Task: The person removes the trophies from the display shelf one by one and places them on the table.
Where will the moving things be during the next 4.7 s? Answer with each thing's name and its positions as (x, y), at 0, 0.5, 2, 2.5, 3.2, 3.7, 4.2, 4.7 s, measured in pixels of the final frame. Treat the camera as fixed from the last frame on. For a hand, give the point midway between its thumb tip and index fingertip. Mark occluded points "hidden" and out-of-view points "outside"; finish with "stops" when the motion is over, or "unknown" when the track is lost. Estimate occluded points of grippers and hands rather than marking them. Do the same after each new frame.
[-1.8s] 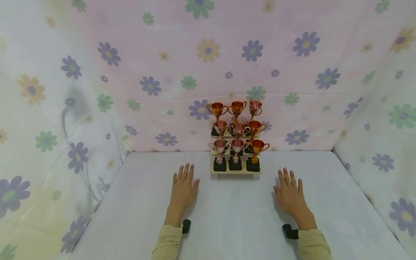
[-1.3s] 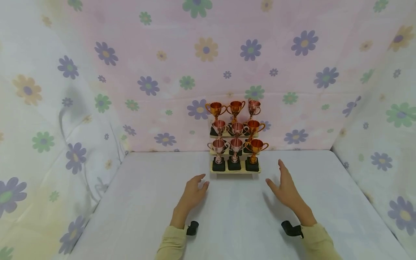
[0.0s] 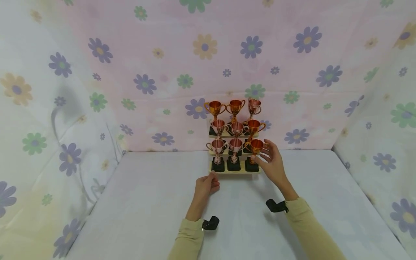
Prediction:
small gold trophy: (255, 153) (255, 153) (282, 152) (278, 148) (274, 145) stops
right hand: (254, 148) (252, 146) (281, 146) (277, 144) (270, 138) (271, 139) (272, 162) (248, 158)

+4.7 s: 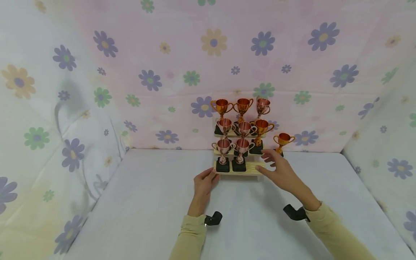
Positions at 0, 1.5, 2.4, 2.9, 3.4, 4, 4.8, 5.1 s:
small rose-gold trophy: (240, 154) (250, 154) (296, 171) (304, 156) (300, 150) stops
right hand: (254, 160) (248, 145) (299, 165) (304, 150) (299, 143) (301, 152) (245, 168) (232, 157)

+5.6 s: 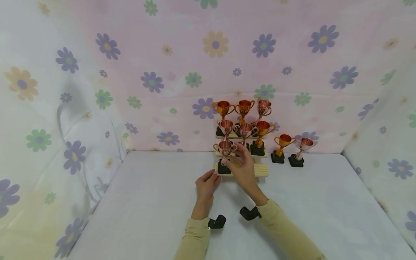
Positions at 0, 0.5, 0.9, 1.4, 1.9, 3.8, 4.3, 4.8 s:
small rose-gold trophy: (225, 155) (224, 156) (225, 156) (245, 159) (283, 168) (322, 153) stops
right hand: (225, 152) (221, 148) (221, 148) (240, 155) (279, 164) (321, 147) (321, 159) (298, 196)

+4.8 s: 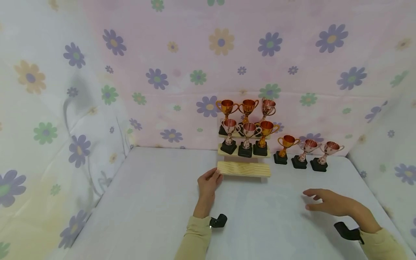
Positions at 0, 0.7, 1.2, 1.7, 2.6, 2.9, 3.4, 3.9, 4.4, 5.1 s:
small gold trophy: (264, 136) (264, 136) (264, 136) (264, 136) (285, 133) (296, 151) (294, 166) (290, 165) stops
right hand: (299, 197) (274, 130) (264, 126) (261, 127) (285, 126) (298, 145) (295, 160) (288, 159) (288, 157) (291, 175)

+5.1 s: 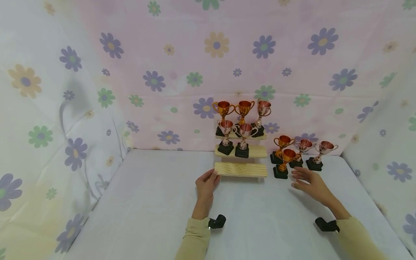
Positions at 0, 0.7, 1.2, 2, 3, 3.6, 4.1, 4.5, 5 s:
small rose-gold trophy: (244, 139) (244, 139) (244, 139) (244, 138) (245, 139) (256, 135) (285, 138) (319, 143) (318, 163)
right hand: (288, 175) (259, 177) (251, 146) (244, 133) (240, 129) (252, 125) (282, 125) (319, 134) (317, 156)

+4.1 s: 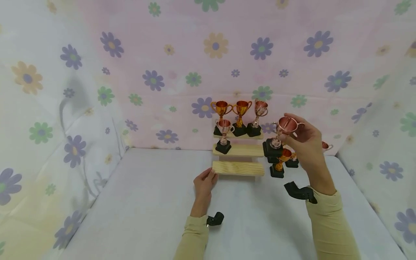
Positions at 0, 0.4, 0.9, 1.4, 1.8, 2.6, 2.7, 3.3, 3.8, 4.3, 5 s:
small rose-gold trophy: (281, 136) (314, 142) (313, 162) (303, 165) (301, 166) stops
right hand: (278, 124) (313, 134) (312, 155) (303, 159) (300, 158) (301, 188) (301, 193) (248, 161) (224, 129) (219, 126) (221, 129)

